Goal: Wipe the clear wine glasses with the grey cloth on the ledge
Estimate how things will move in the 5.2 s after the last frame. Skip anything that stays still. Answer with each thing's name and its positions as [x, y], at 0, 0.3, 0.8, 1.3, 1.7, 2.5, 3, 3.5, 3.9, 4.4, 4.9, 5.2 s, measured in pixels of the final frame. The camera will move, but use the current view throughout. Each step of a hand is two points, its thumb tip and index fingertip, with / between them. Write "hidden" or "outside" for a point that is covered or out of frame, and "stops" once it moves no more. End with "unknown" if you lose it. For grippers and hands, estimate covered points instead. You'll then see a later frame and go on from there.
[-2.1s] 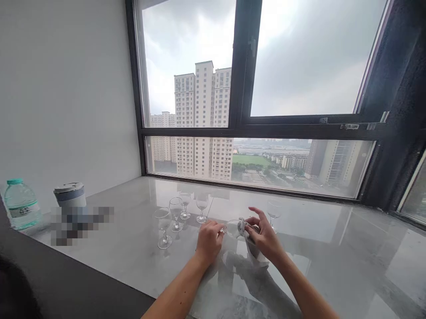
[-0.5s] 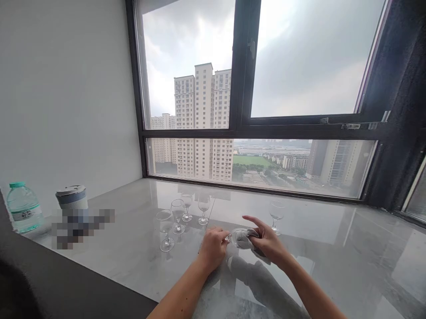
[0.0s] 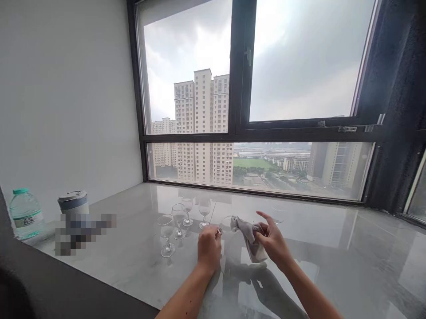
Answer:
grey cloth: [250, 237] [242, 253] [249, 255] [249, 255] [249, 255] [249, 255] [249, 255] [243, 247] [242, 246] [242, 246] [222, 220] [223, 225]
clear wine glass: [227, 226] [216, 220] [242, 233] [289, 227] [288, 235] [286, 231] [282, 231] stops
clear wine glass: [204, 211] [204, 211] [204, 211] [204, 211] [205, 212] [210, 216] [209, 219] [216, 219] [218, 220] [219, 223] [215, 216] [215, 215]
left hand: [217, 232]/[222, 235] [217, 225]/[221, 226] [237, 247]/[240, 239] [212, 230]/[214, 221] [212, 230]/[211, 218] [209, 229]/[208, 222] [211, 226]/[213, 225] [217, 228]/[218, 233] [220, 229]/[220, 235] [219, 235]/[222, 230] [216, 222]/[220, 231] [214, 222]/[218, 226]
right hand: [252, 229]/[255, 212] [242, 243]/[243, 219] [244, 234]/[251, 211] [277, 219]/[305, 215] [276, 222]/[302, 222] [273, 222]/[298, 220] [249, 243]/[246, 226] [251, 253]/[241, 234] [251, 251]/[241, 232] [254, 252]/[247, 233] [229, 223]/[234, 213] [224, 226]/[228, 213]

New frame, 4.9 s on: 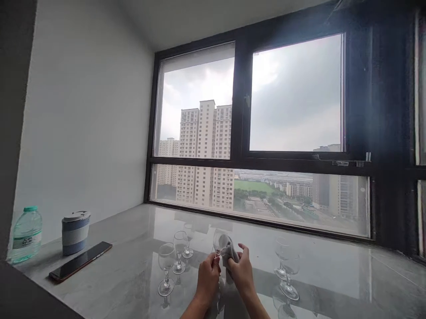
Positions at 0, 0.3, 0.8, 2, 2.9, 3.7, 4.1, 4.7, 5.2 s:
grey cloth: [228, 252] [226, 259] [243, 242] [253, 248] [250, 262] [251, 250] [247, 253] [253, 269] [268, 294]
clear wine glass: [220, 245] [218, 246] [231, 249] [235, 254] [236, 262] [241, 255] [237, 256] [241, 267] [231, 245]
left hand: [219, 254]/[224, 264] [218, 253]/[222, 258] [221, 254]/[224, 260] [225, 259]/[229, 261] [222, 259]/[228, 264] [230, 259]/[235, 262] [227, 258]/[232, 260] [228, 266]/[234, 271] [233, 258]/[232, 269]
right hand: [234, 255]/[239, 243] [228, 258]/[232, 244] [239, 246]/[244, 234] [256, 244]/[255, 234] [251, 260]/[253, 239] [251, 250]/[256, 238] [249, 253]/[250, 241] [253, 268]/[257, 255] [274, 292]/[289, 281]

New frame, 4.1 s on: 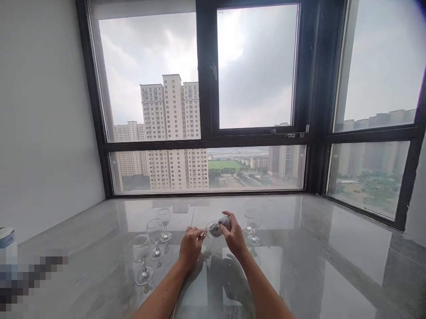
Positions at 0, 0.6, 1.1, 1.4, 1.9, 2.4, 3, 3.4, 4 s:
grey cloth: [220, 227] [226, 239] [239, 255] [255, 282] [255, 282] [255, 282] [255, 282] [237, 281] [227, 223]
clear wine glass: [212, 230] [217, 239] [206, 223] [223, 235] [279, 242] [274, 246] [267, 247] stops
clear wine glass: [142, 257] [142, 257] [142, 257] [142, 257] [142, 257] [141, 257] [206, 235] [219, 241] [210, 224]
left hand: [204, 236]/[208, 236] [205, 242]/[210, 244] [209, 234]/[209, 243] [222, 246]/[225, 251] [203, 254]/[203, 251] [144, 258]/[130, 251] [211, 242]/[210, 240] [217, 245]/[219, 245] [213, 233]/[213, 230]
right hand: [222, 226]/[223, 215] [226, 238]/[229, 226] [243, 251]/[254, 239] [224, 252]/[242, 228] [269, 231]/[291, 224] [266, 235]/[282, 223] [274, 288]/[266, 263] [242, 293]/[245, 259] [228, 230]/[232, 220]

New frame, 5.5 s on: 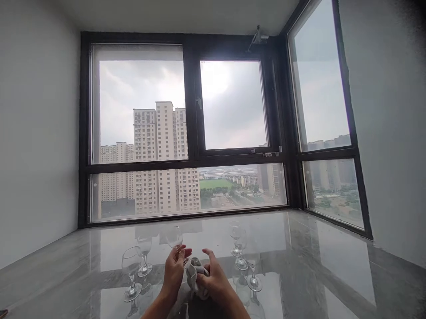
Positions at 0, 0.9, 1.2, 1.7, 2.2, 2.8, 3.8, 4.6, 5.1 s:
grey cloth: [195, 273] [202, 297] [202, 297] [202, 297] [202, 297] [202, 297] [199, 303] [211, 292] [204, 294]
clear wine glass: [176, 242] [219, 253] [223, 247] [220, 247] [220, 244] [219, 245] [222, 242] stops
clear wine glass: [132, 270] [132, 270] [132, 259] [143, 257] [155, 255] [166, 255] [183, 265] [207, 263] [209, 270]
left hand: [187, 246]/[186, 247] [165, 252]/[162, 247] [141, 253]/[123, 248] [150, 258]/[139, 254] [160, 261]/[154, 251] [168, 264]/[164, 250] [178, 280]/[182, 254] [205, 271]/[201, 244] unknown
right hand: [197, 275]/[201, 252] [210, 252]/[225, 237] [217, 249]/[230, 237] [216, 248]/[228, 238] [216, 248]/[226, 241] [217, 247]/[224, 242] [207, 286]/[213, 258] [222, 287]/[226, 261] [216, 290]/[224, 265]

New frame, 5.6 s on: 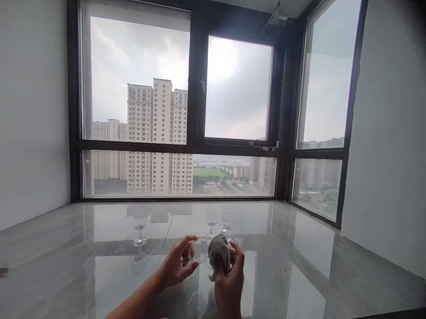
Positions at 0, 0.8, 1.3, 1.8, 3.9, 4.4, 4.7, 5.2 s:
grey cloth: [219, 254] [270, 258] hidden hidden [260, 258] [224, 272] [227, 268] [246, 261]
clear wine glass: [200, 251] [219, 243] [222, 236] stops
clear wine glass: [140, 228] [140, 228] [139, 226] hidden [214, 253] [217, 256] [219, 257] [223, 260]
left hand: [198, 263]/[199, 241] [220, 243]/[214, 231] [148, 229]/[134, 226] unknown
right hand: [222, 253]/[230, 244] [269, 255]/[286, 251] unknown

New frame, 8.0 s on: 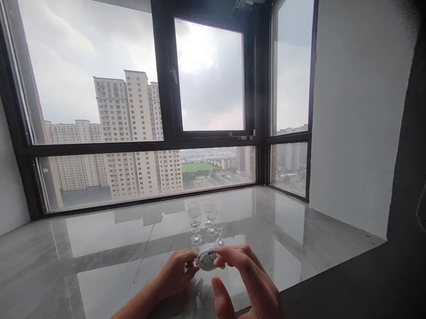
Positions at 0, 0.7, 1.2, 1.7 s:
grey cloth: [208, 260] [211, 265] [227, 260] [275, 267]
left hand: [195, 267]/[196, 270] [198, 267]/[195, 274] [206, 268]/[199, 274] [198, 261]/[195, 268]
right hand: [218, 275]/[214, 253] [220, 247]/[221, 245] [250, 235]/[257, 232] [286, 234]/[297, 234]

